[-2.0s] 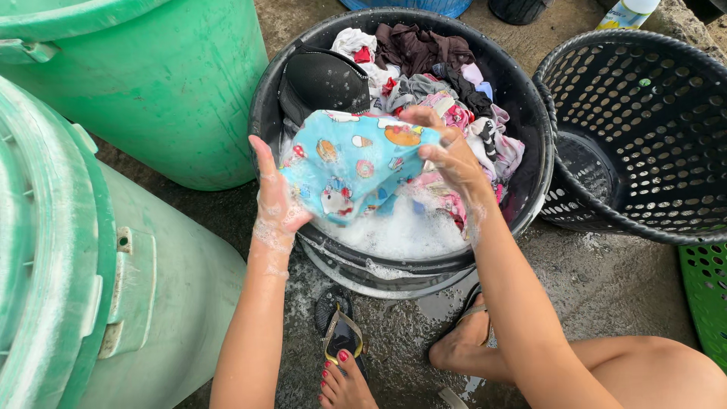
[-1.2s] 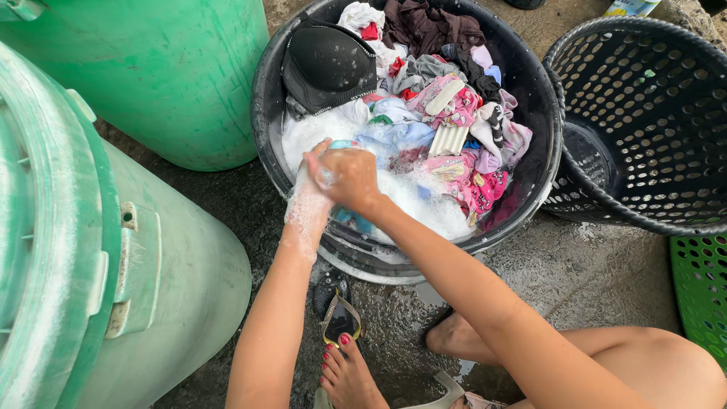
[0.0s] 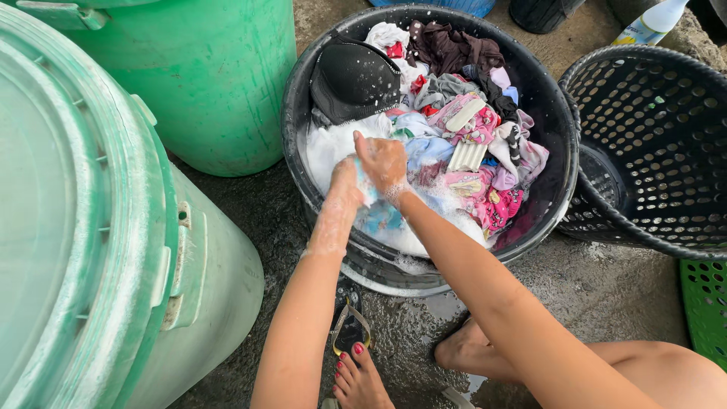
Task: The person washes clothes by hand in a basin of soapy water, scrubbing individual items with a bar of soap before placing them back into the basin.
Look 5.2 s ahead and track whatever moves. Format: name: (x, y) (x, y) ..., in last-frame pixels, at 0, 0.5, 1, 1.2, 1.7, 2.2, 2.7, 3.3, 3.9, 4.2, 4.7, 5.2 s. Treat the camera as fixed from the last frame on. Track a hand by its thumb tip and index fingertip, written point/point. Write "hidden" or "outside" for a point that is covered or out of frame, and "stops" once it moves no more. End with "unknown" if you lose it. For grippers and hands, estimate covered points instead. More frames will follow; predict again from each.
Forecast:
light blue cartoon-print underwear: (369, 195) (378, 174) (397, 139) (426, 104) (405, 195) (401, 194) (403, 123) (423, 152) (395, 157) (380, 209) (406, 152) (400, 161)
ridged white soap bar: (467, 157) (467, 157) (467, 157) (467, 157) (467, 157) (467, 157) (467, 157) (467, 157) (467, 157) (467, 157) (452, 152) (439, 148)
left hand: (353, 146)/(366, 148) (342, 126)/(363, 136) (343, 100)/(406, 113) outside/(449, 27) (363, 152)/(381, 149) (365, 134)/(382, 139) (298, 38)/(362, 62) (374, 158)/(380, 169) (350, 123)/(366, 121) (347, 148)/(357, 153) (383, 117)/(399, 116) (388, 149)/(396, 145)
right hand: (349, 136)/(360, 159) (418, 113)/(429, 139) (422, 168)/(408, 131) (408, 178)/(412, 133) (332, 207)/(357, 211) (377, 133)/(382, 150) (470, 96)/(466, 117) (514, 73)/(495, 94) (446, 95)/(417, 118) (348, 132)/(363, 158) (412, 92)/(420, 93) (437, 159)/(440, 128)

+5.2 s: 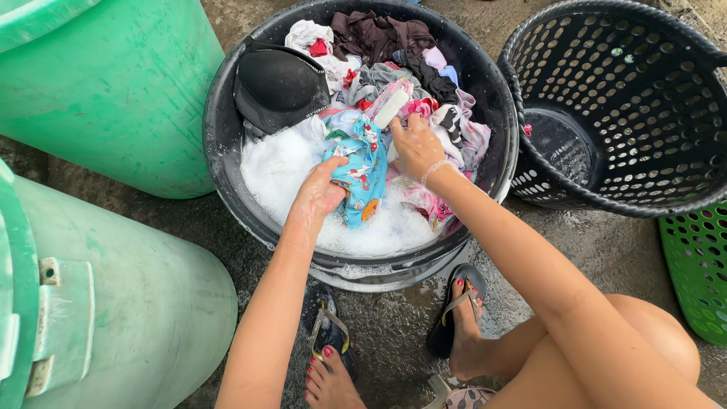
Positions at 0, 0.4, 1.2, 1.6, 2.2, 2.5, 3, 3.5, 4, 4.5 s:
light blue cartoon-print underwear: (361, 168) (368, 139) (345, 149) (355, 148) (334, 211) (319, 196) (334, 186) (331, 191) (375, 127) (394, 195)
ridged white soap bar: (395, 151) (344, 161) (405, 131) (436, 115) stops
left hand: (345, 158)/(356, 152) (338, 140)/(362, 138) (348, 145)/(370, 138) (323, 103)/(365, 97) (311, 156)/(328, 152) (292, 160)/(319, 152) (291, 160)/(315, 152) (312, 147)/(335, 148) (364, 87)/(367, 93) (360, 160)/(380, 151)
right hand: (399, 159)/(397, 127) (347, 173)/(351, 143) (365, 155)/(354, 139) (392, 142)/(375, 116) (300, 147)/(328, 169) (247, 242)/(285, 241) (272, 177)/(294, 179) (254, 216)/(288, 214) (442, 19)/(423, 42) (341, 240)/(376, 231)

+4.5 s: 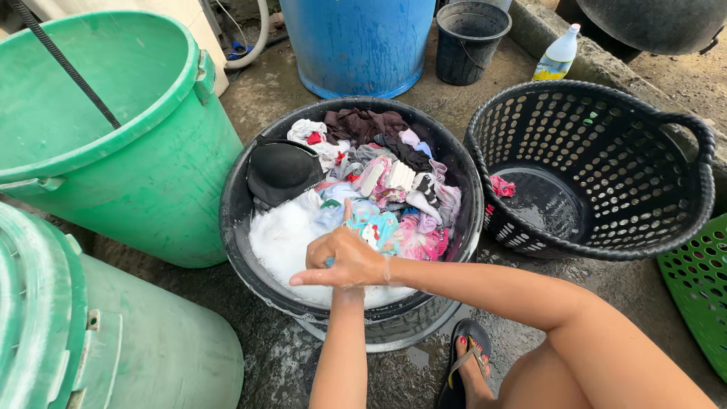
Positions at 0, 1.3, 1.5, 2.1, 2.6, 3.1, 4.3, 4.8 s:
light blue cartoon-print underwear: (369, 231) (349, 152) (375, 176) (396, 212) (382, 244) (371, 187) (391, 215) (364, 189)
left hand: (345, 200)/(363, 193) (274, 124)/(321, 101) (326, 142)/(367, 131) (346, 190)/(371, 181) (346, 190)/(364, 181) (296, 174)/(347, 163) (346, 174)/(372, 178) (310, 143)/(365, 141)
right hand: (313, 267)/(347, 260) (408, 153)/(403, 157) (387, 208)/(377, 175) (314, 220)/(345, 223) (327, 195)/(354, 203) (401, 146)/(395, 153) (382, 151)/(396, 164) (393, 234)/(395, 215)

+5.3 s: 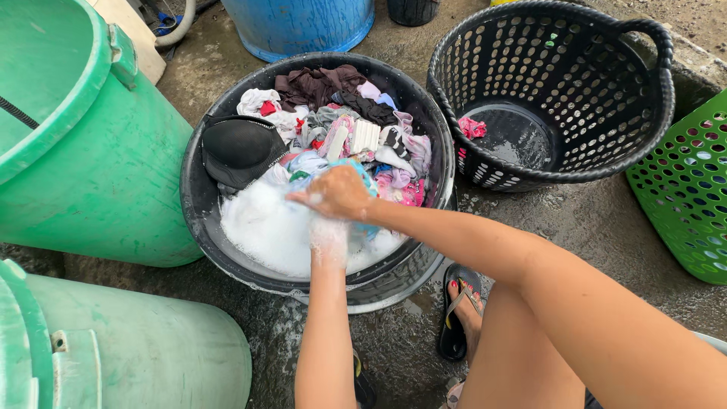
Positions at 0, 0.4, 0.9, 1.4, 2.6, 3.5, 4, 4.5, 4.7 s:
light blue cartoon-print underwear: (359, 182) (358, 170) (349, 166) (339, 163) (306, 160) (293, 217) (283, 193) (269, 161) (306, 176)
left hand: (318, 181)/(337, 172) (320, 173)/(331, 173) (322, 165)/(318, 170) (296, 183)/(313, 168) (265, 167)/(270, 127) (277, 202)/(270, 194) (305, 213)/(316, 207) (196, 140)/(227, 132) (259, 167)/(280, 155)
right hand: (289, 202)/(318, 203) (301, 182)/(311, 185) (377, 140)/(360, 142) (358, 128)/(348, 128) (358, 156)/(333, 133) (312, 222)/(316, 204) (315, 245)/(315, 231) (331, 168)/(322, 159) (303, 147)/(295, 131)

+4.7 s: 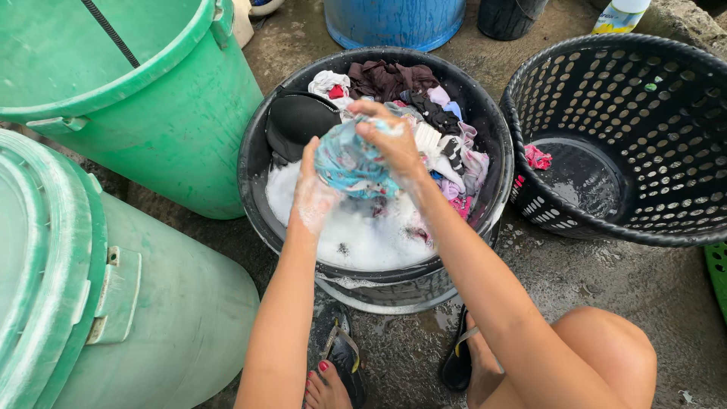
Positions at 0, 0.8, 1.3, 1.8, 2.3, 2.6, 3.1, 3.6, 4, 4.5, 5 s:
light blue cartoon-print underwear: (354, 159) (384, 165) (369, 147) (383, 208) (387, 158) (366, 164) (383, 141) (362, 153) (374, 206) (379, 211) (375, 152)
left hand: (312, 141)/(334, 134) (359, 127)/(379, 141) (328, 119)/(352, 119) (344, 164)/(359, 161) (343, 130)/(368, 125) (303, 135)/(365, 127) (332, 120)/(363, 127) (295, 130)/(360, 124) (329, 150)/(371, 156) (329, 169)/(353, 167) (318, 136)/(327, 138)
right hand: (359, 131)/(355, 113) (401, 124)/(408, 137) (420, 110)/(408, 110) (342, 152)/(359, 167) (415, 101)/(424, 132) (412, 108)/(414, 131) (442, 85)/(425, 99) (408, 173)/(393, 136) (335, 165)/(334, 164) (318, 199)/(326, 201) (461, 78)/(463, 116)

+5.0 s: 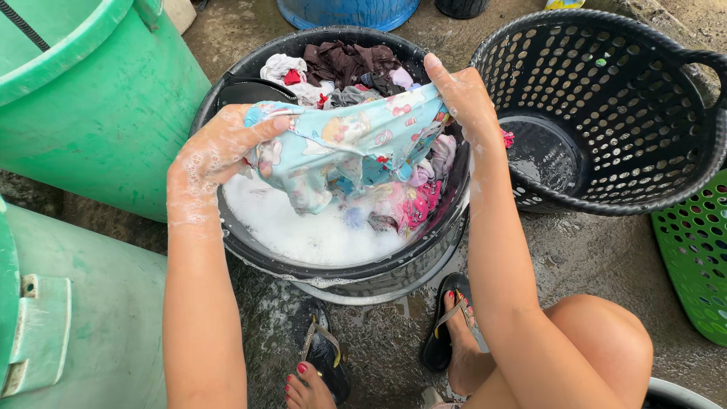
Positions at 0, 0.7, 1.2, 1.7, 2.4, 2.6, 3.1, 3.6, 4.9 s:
light blue cartoon-print underwear: (346, 142) (337, 154) (327, 135) (334, 201) (338, 183) (335, 175) (309, 184) hidden (352, 156)
left hand: (283, 126)/(293, 128) (359, 163)/(366, 180) (273, 138)/(309, 70) (298, 169)/(327, 163) (310, 147)/(329, 146) (294, 156)/(308, 159) (287, 162)/(292, 158) (333, 217)/(316, 193) (362, 130)/(339, 132)
right hand: (433, 60)/(436, 101) (375, 135)/(379, 134) (365, 170)/(357, 143) (259, 207)/(280, 207) (327, 138)/(346, 156) (342, 128)/(364, 135) (309, 149)/(327, 160) (343, 223)/(334, 213) (369, 143)/(349, 154)

